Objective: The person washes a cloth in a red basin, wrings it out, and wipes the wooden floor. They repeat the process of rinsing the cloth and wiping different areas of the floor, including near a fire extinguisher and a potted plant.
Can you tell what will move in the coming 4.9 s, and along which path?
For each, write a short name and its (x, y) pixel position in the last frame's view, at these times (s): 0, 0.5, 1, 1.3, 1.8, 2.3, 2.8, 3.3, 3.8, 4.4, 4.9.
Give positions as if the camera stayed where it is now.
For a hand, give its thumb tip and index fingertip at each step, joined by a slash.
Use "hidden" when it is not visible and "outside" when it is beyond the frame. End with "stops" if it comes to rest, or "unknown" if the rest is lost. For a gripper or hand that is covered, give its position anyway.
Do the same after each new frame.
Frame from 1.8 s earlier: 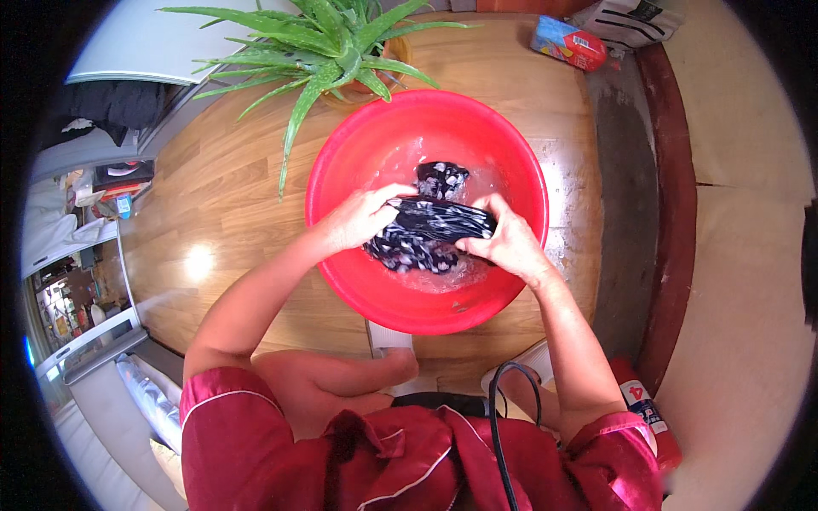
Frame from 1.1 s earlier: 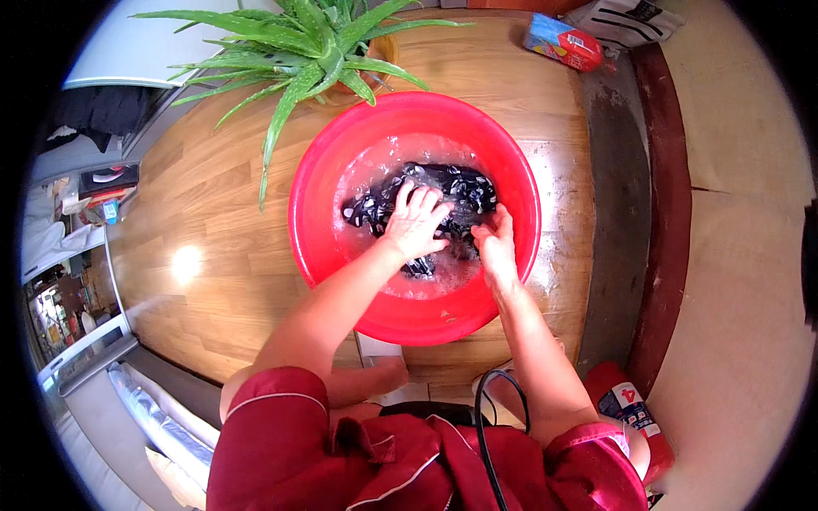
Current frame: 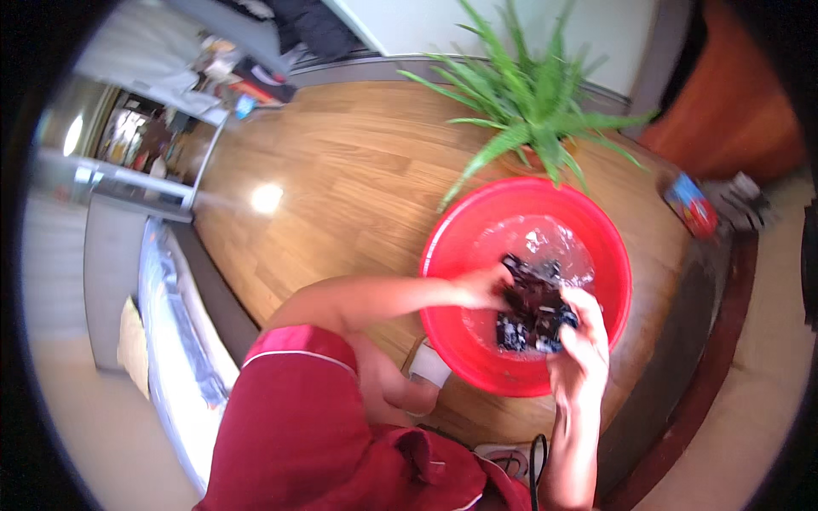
black cloth with white spots: (534, 307) (539, 311) (534, 301) (617, 310) (526, 310) (521, 307) (513, 331) (521, 276) (531, 301) (548, 281) (564, 327)
left hand: (501, 304)/(504, 280) (535, 299)/(540, 287) (509, 322)/(545, 285) (538, 315)/(556, 301) (532, 295)/(540, 276) (529, 273)/(535, 251) (503, 373)/(523, 328) (452, 239)/(465, 238) (532, 266)/(564, 277) (516, 250)/(540, 248) (539, 367)/(581, 326)
right hand: (569, 328)/(564, 293) (545, 332)/(581, 279) (538, 320)/(538, 299) (641, 354)/(631, 321) (535, 336)/(556, 284) (536, 306)/(545, 274) (495, 335)/(562, 294) (531, 297)/(557, 291) (520, 305)/(532, 286) (576, 306)/(586, 272) (585, 305)/(566, 293)

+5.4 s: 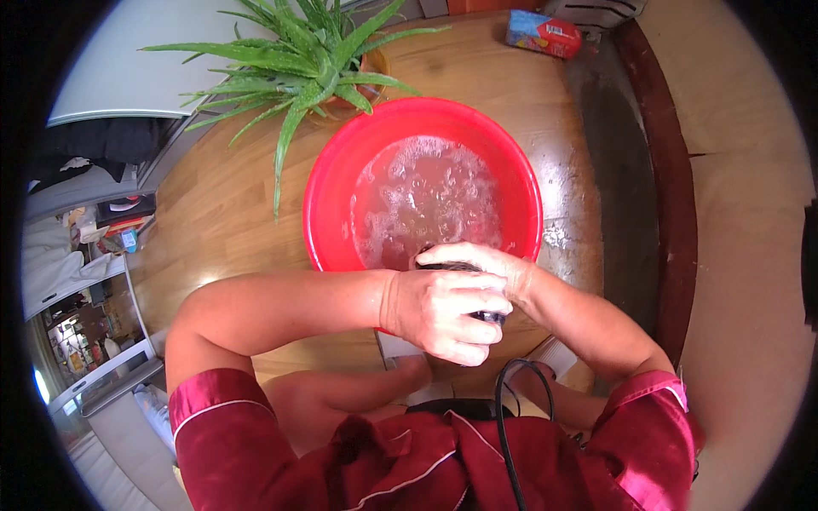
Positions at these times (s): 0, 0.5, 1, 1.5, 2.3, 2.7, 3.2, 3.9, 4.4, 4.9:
black cloth with white spots: (460, 275) (454, 291) (483, 190) (578, 251) (563, 127) (608, 214) (616, 136) (622, 317) (610, 135) (603, 116)
left hand: (474, 344)/(467, 338) (455, 347)/(456, 343) (417, 166)/(425, 162) (459, 195)/(445, 161) (455, 185)/(426, 163) (448, 195)/(426, 169) (438, 214)/(413, 190) (437, 202)/(414, 178) (452, 193)/(428, 167) (465, 190)/(439, 166)
right hand: (437, 255)/(419, 267) (418, 279)/(423, 284) (536, 158)/(526, 159) (578, 290)/(600, 241) (564, 159)/(576, 126) (601, 234)/(627, 216) (609, 148)/(637, 142) (616, 313)/(634, 335) (621, 144)/(646, 150) (587, 135)/(604, 113)

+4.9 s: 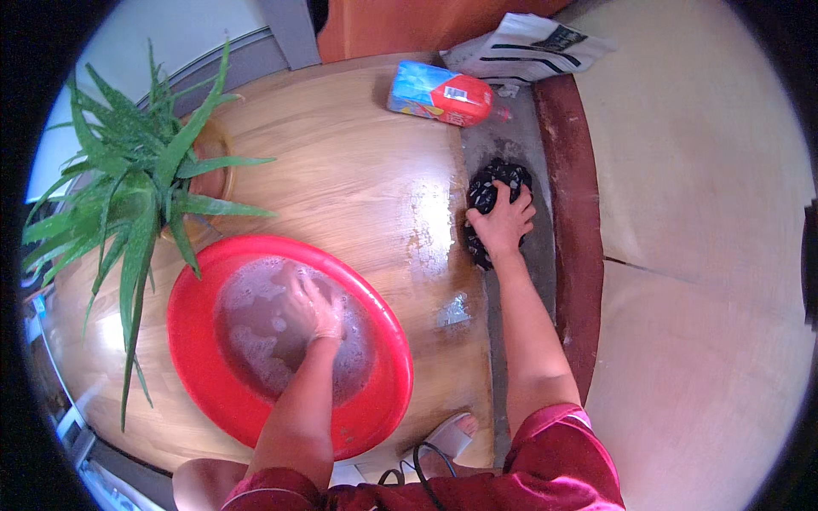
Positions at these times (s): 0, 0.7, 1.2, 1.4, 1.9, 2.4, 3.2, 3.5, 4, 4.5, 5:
red and blue detergent bottle: (441, 95) (449, 97) (548, 336) (501, 341) (501, 341) (501, 341) (501, 341) (501, 341) (527, 317) (516, 334) (516, 334)
white bag with black stripes: (527, 52) (527, 52) (527, 52) (527, 52) (507, 69) (571, 307) (569, 365) stops
right hand: (473, 214)/(499, 184) (484, 164)/(497, 151) (570, 357)/(578, 343) (572, 228)/(584, 187) (589, 91)/(586, 84) (665, 312)/(669, 304) (621, 379)/(638, 356) (476, 376)/(477, 326) (494, 320)/(533, 293) (491, 271)/(510, 251) (468, 223)/(479, 200)

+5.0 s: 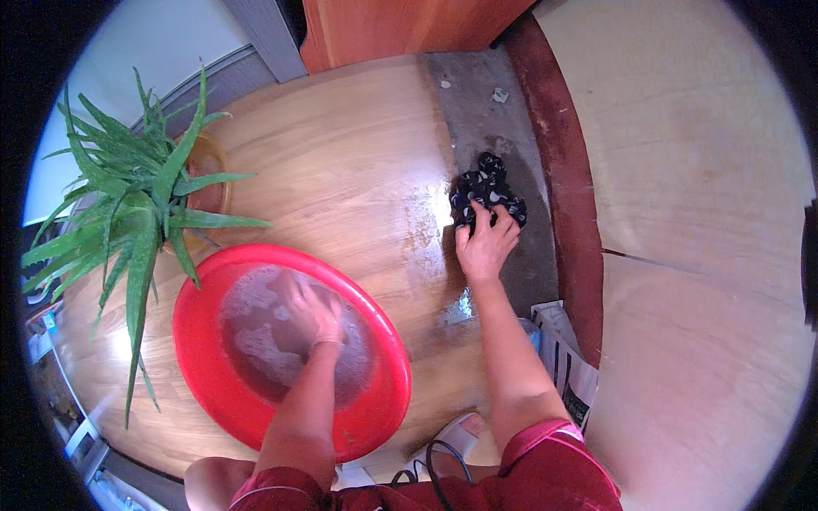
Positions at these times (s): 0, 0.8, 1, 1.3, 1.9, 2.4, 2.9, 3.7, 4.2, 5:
crumpled white paper scrap: (500, 95) (500, 95) (500, 95) (499, 96) (462, 93) (446, 101) (453, 202) (456, 394) (545, 507) (521, 499)
left hand: (326, 294)/(295, 273) (269, 272)/(259, 278) unknown
right hand: (469, 226)/(479, 203) (476, 220)/(486, 200) (488, 199)/(496, 194) (491, 122)/(495, 107) (462, 99)/(470, 89) (461, 104)/(458, 97) (450, 210)/(456, 211) (451, 396)/(455, 392) (529, 501)/(534, 500) (507, 485)/(508, 479)

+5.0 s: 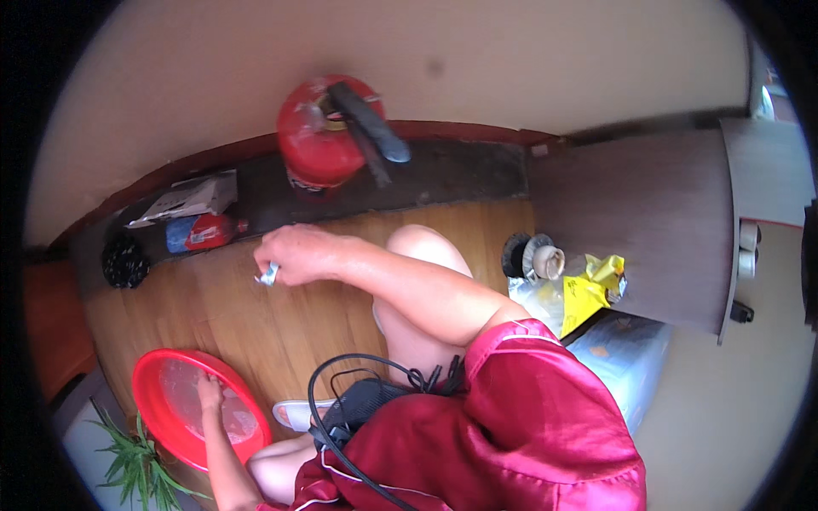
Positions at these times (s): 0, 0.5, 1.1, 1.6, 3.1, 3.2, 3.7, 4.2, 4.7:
black cloth with white spots: (125, 261) (125, 261) (125, 261) (125, 261) (125, 261) (125, 261) (122, 249) (97, 232) (169, 235)
crumpled white paper scrap: (268, 273) (569, 272) hidden hidden hidden hidden hidden hidden hidden
left hand: (212, 373)/(212, 367) (217, 375)/(201, 368) (214, 380)/(196, 374) (226, 374)/(213, 370) (203, 400)/(195, 395) (193, 383)/(183, 385) (185, 364)/(179, 388) (193, 369)/(187, 392) (195, 365)/(188, 387)
right hand: (277, 275)/(270, 272) (563, 272)/(568, 269) (559, 280)/(567, 278) (470, 244)/(475, 250) (117, 298)/(114, 293) (123, 286)/(111, 282) (138, 272)/(121, 254) (107, 247)/(99, 234) (188, 249)/(177, 232)

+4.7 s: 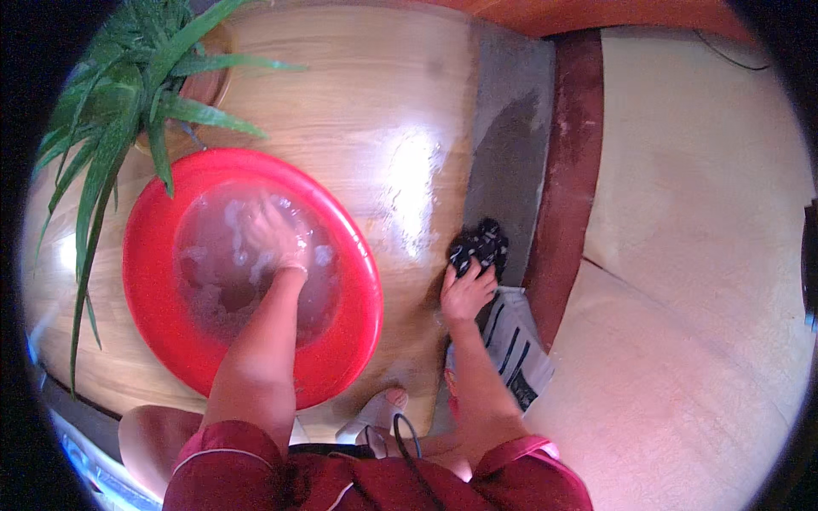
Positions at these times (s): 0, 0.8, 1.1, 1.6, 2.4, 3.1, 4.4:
black cloth with white spots: (478, 252) (448, 279) (428, 287) (492, 127) (492, 127) (485, 111) (495, 114)
left hand: (294, 215)/(260, 192) (305, 218)/(270, 197) (307, 225)/(266, 198) (293, 226)/(265, 194) (382, 118)/(354, 90) (376, 125)/(350, 97) (372, 122)/(343, 93)
right hand: (451, 268)/(475, 259) (406, 314)/(416, 291) (422, 280)/(423, 276) (445, 200)/(477, 189) (433, 206)/(462, 194) (494, 92)/(526, 75) (479, 89)/(472, 69)

